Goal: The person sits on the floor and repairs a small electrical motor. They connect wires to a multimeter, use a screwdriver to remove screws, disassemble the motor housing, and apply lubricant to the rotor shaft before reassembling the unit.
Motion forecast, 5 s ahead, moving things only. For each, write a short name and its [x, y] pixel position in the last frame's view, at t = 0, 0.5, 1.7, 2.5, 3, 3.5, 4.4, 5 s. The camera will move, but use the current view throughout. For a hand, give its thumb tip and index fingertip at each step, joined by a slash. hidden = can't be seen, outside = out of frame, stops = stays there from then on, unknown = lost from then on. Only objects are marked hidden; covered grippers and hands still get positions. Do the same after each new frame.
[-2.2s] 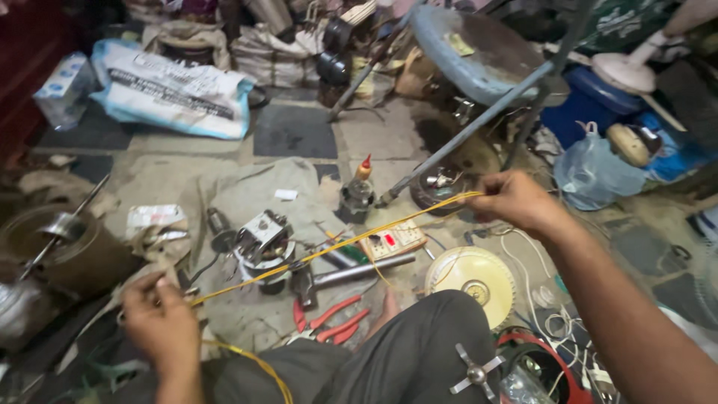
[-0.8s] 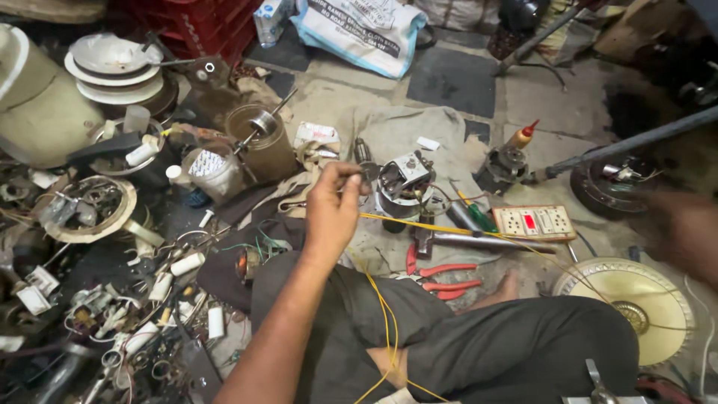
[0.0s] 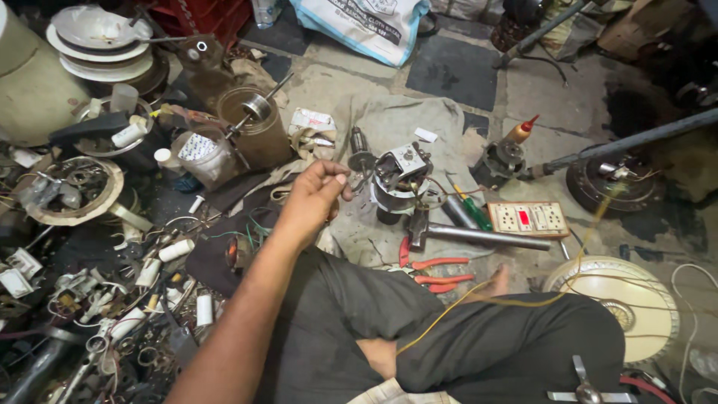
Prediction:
yellow electrical wire: [471, 294] [446, 278] [389, 221] [397, 271] [399, 272] [397, 274] [387, 267] [385, 268]
left hand: [344, 177]/[348, 173] [329, 187]/[330, 183] [363, 188]/[369, 185] [361, 193]/[362, 186] [379, 206]/[377, 196] [378, 204]/[376, 197] [373, 206]/[371, 200] [372, 206]/[369, 201]
right hand: [528, 231]/[525, 216] [501, 246]/[496, 229] [387, 228]/[385, 220] [381, 195]/[383, 191] [380, 192]/[382, 190] [382, 197]/[384, 196] [379, 205]/[377, 194] [382, 207]/[386, 199]

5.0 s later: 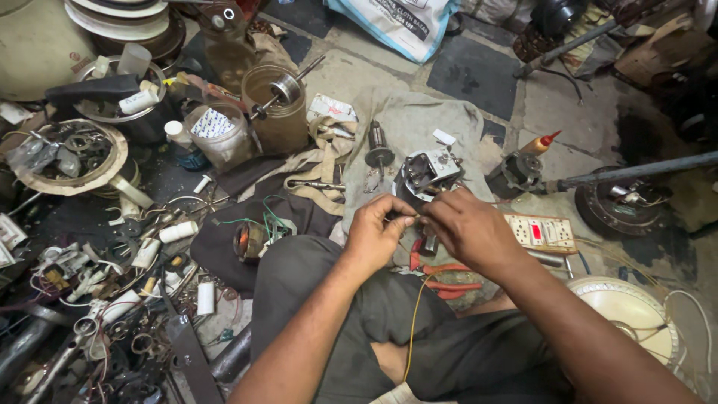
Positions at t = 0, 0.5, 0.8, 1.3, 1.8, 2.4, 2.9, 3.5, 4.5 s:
yellow electrical wire: [422, 288] [421, 292] [421, 295] [422, 303] [445, 285] [482, 304] [462, 304] [456, 293] [448, 296]
left hand: [411, 220]/[409, 215] [404, 219]/[410, 214] [395, 219]/[398, 214] [355, 198]/[331, 184] [435, 317]/[439, 285] [353, 267]/[359, 264] [387, 267]/[384, 258] [406, 282]/[404, 277] [408, 264]/[405, 259]
right hand: [426, 224]/[431, 215] [438, 229]/[436, 219] [418, 224]/[424, 237] [430, 372]/[412, 351] [458, 310]/[459, 295] outside outside [600, 235]/[602, 234] [585, 245]/[596, 234]

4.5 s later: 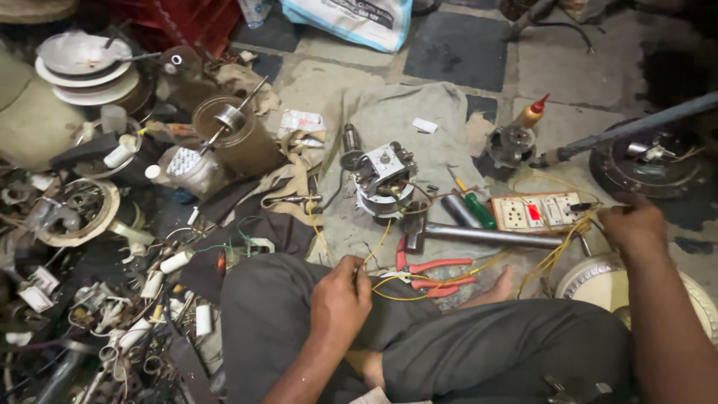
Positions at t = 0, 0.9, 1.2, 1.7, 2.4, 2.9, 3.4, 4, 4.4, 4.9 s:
yellow electrical wire: [432, 292] [467, 276] [448, 253] [425, 274] [416, 272] [417, 277] [423, 277] [415, 280] stops
left hand: [362, 268]/[360, 263] [441, 302]/[439, 293] [399, 296]/[399, 278] [372, 238]/[374, 241] [354, 231]/[360, 234] stops
right hand: [600, 213]/[614, 199] [455, 294]/[448, 282] [486, 246]/[478, 253] [467, 239]/[462, 246] [465, 238]/[461, 244] [464, 238]/[459, 245] [484, 240]/[472, 244] [451, 261]/[455, 267] [444, 267]/[453, 277] [444, 264]/[448, 271]

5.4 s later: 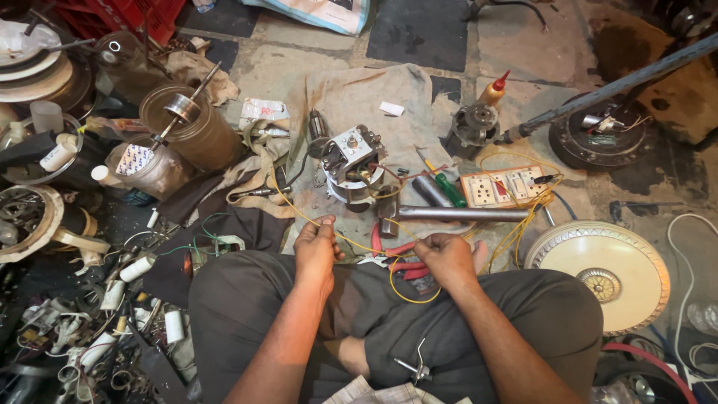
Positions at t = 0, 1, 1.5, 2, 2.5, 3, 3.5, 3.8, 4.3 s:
right hand: [417, 244]/[420, 250] [414, 245]/[424, 249] [430, 230]/[435, 233] [428, 231]/[433, 231] [405, 245]/[411, 250] [429, 233]/[428, 241] [462, 212]/[453, 220] stops

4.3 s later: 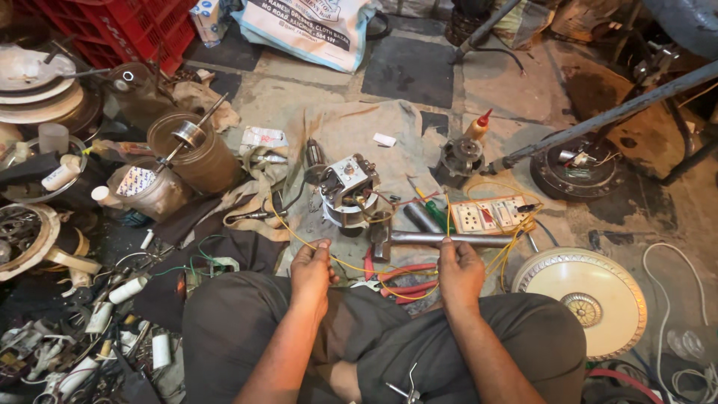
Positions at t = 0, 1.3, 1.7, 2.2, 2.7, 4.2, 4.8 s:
yellow electrical wire: [387, 286] [389, 288] [389, 289] [390, 288] [390, 288] [388, 283] [347, 272]
left hand: [326, 243]/[329, 244] [327, 244]/[330, 245] [326, 243]/[330, 245] [327, 243]/[331, 244] [328, 243]/[332, 243] [327, 242]/[328, 238] [304, 258]/[310, 258]
right hand: [448, 239]/[440, 248] [451, 239]/[444, 250] [450, 241]/[443, 249] [450, 240]/[442, 248] [451, 240]/[441, 245] [456, 238]/[447, 243] [394, 255]/[394, 234]

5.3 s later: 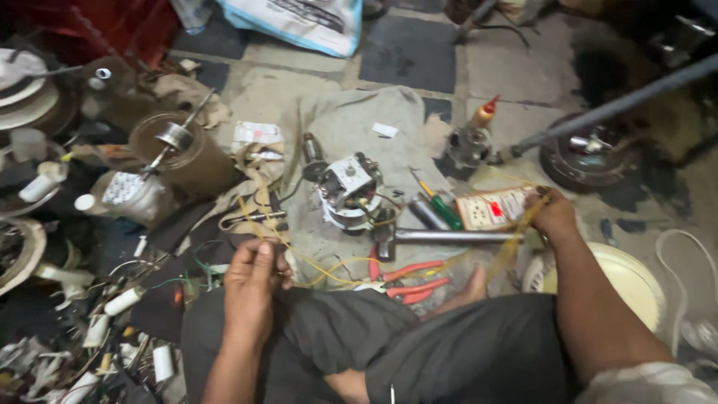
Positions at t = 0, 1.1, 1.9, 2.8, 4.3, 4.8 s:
small electric motor with metal bracket: [350, 193] [350, 193] [350, 187] [350, 185] [359, 177] [359, 177]
cross-shaped metal mixer blade: [393, 396] [393, 396] [393, 396] outside [406, 355] outside
left hand: [267, 245]/[278, 245] [268, 182]/[243, 163] [321, 197]/[318, 183] [324, 192]/[319, 186] outside/[364, 400] outside
right hand: [532, 196]/[539, 192] [427, 278]/[402, 254] [381, 232]/[373, 221] [384, 395]/[394, 385] [416, 344]/[405, 338] unknown

